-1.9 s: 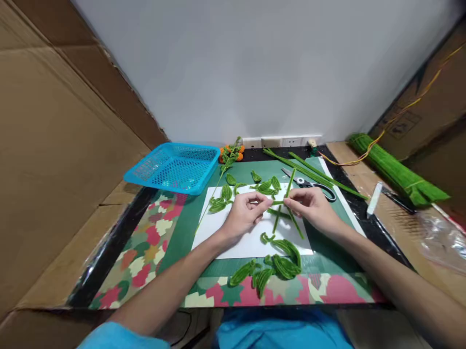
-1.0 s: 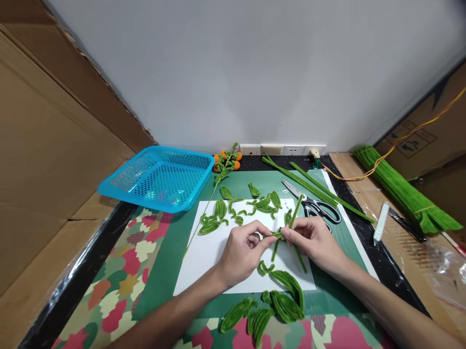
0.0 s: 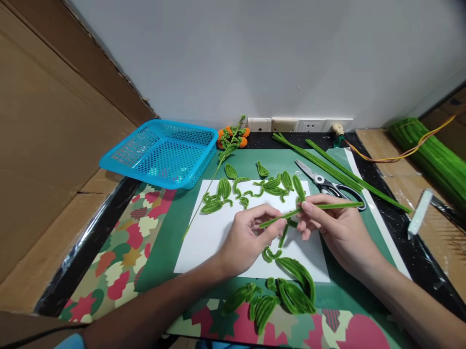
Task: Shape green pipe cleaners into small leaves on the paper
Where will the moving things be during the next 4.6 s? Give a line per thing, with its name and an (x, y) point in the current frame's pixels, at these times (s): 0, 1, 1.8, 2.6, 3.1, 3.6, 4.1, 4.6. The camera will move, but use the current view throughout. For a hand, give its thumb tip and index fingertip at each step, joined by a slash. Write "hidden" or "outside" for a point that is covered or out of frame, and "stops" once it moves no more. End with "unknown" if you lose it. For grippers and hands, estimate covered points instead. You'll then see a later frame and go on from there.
green pipe cleaner leaf with stem: (293, 213) (286, 218) (286, 221) (289, 222) (288, 224) (283, 222) (283, 219) (290, 230)
left hand: (287, 222)/(284, 225) (289, 221)/(280, 215) (290, 226)/(281, 228) (291, 226)/(286, 226) (294, 230)/(289, 229) (288, 226)/(283, 220) (285, 219)/(278, 219) (297, 239)/(289, 243)
right hand: (303, 207)/(300, 209) (290, 218)/(289, 225) (287, 222)/(288, 220) (288, 223)/(294, 224) (285, 229)/(295, 227) (286, 237)/(287, 219) (294, 228)/(287, 221) (295, 242)/(295, 234)

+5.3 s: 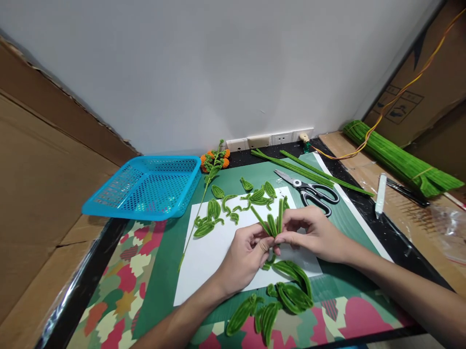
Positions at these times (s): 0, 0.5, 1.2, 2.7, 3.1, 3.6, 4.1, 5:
green pipe cleaner leaf with stem: (275, 233) (272, 232) (273, 222) (271, 228) (268, 228) (267, 228) (270, 230) (275, 227)
left hand: (283, 237)/(278, 249) (280, 240)/(283, 254) (273, 225)/(270, 229) (272, 226)/(272, 230) (267, 221)/(267, 228) (267, 221)/(266, 228) (273, 226)/(274, 233) (279, 227)/(271, 233)
right hand: (274, 240)/(285, 242) (273, 235)/(289, 246) (277, 217)/(279, 226) (275, 220)/(277, 222) (276, 225)/(271, 227) (271, 223)/(270, 225) (274, 225)/(270, 231) (275, 218)/(279, 220)

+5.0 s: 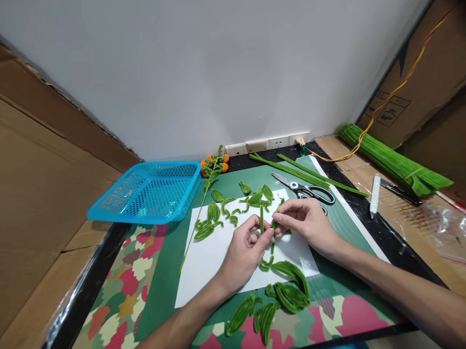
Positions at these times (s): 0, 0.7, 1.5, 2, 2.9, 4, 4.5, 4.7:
left hand: (276, 228)/(269, 235) (283, 237)/(281, 241) (282, 239)/(274, 236) (272, 226)/(268, 228) (269, 225)/(267, 231) (271, 226)/(270, 226) (270, 226)/(269, 227) (274, 229)/(272, 227)
right hand: (271, 220)/(276, 221) (273, 218)/(271, 214) (276, 215)/(281, 221) (278, 216)/(272, 209) (280, 224)/(271, 224) (281, 224)/(277, 225) (280, 229)/(277, 233) (281, 230)/(279, 236)

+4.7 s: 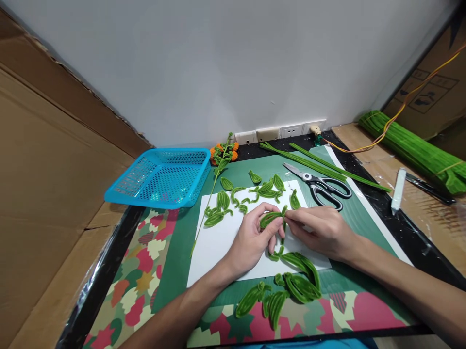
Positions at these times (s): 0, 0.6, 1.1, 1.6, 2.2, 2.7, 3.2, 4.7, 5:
left hand: (285, 218)/(282, 217) (282, 216)/(278, 220) (283, 219)/(278, 223) stops
right hand: (291, 220)/(289, 226) (289, 219)/(281, 219) (287, 222)/(285, 222) (288, 223)/(285, 228) (289, 220)/(287, 225) (285, 215)/(286, 221) (287, 213)/(290, 218) (292, 217)/(287, 220) (293, 223)/(286, 226)

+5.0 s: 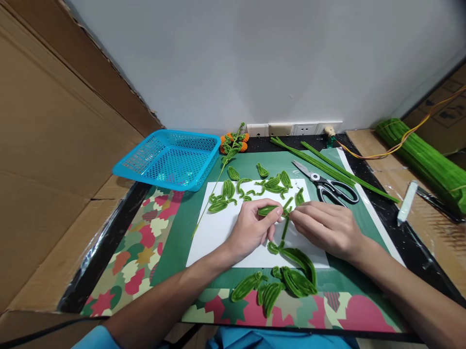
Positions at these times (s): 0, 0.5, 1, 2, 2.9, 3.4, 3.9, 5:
green pipe cleaner leaf with stem: (281, 211) (283, 216) (283, 222) (284, 217) (289, 217) (283, 217) (288, 219) (287, 214)
left hand: (286, 207)/(283, 219) (290, 213)/(286, 227) (289, 221)/(292, 229) (290, 217)/(292, 226) (295, 216)/(288, 227) (282, 231)/(280, 233) (293, 216)/(289, 227) (290, 214)/(291, 218)
right hand: (298, 218)/(290, 221) (302, 230)/(290, 232) (303, 221)/(295, 228) (293, 211)/(292, 217) (298, 217)/(294, 224) (281, 218)/(288, 224) (299, 222)/(291, 227) (297, 210)/(293, 217)

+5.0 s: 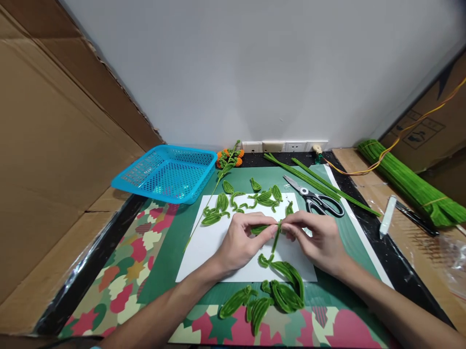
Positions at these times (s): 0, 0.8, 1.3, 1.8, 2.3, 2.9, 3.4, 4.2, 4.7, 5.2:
left hand: (279, 227)/(281, 232) (280, 227)/(282, 239) (280, 226)/(279, 241) (277, 230)/(281, 234) (280, 227)/(284, 234) (280, 223)/(279, 225) (282, 227)/(281, 232) (273, 230)/(280, 229) (273, 236)/(282, 237) (285, 228)/(281, 236)
right hand: (285, 224)/(282, 230) (282, 228)/(283, 233) (284, 224)/(285, 232) (279, 224)/(283, 229) (284, 223)/(286, 230) (286, 220)/(283, 220) (292, 228)/(283, 227) (280, 221)/(286, 230) (281, 221)/(290, 237) (288, 232)/(289, 237)

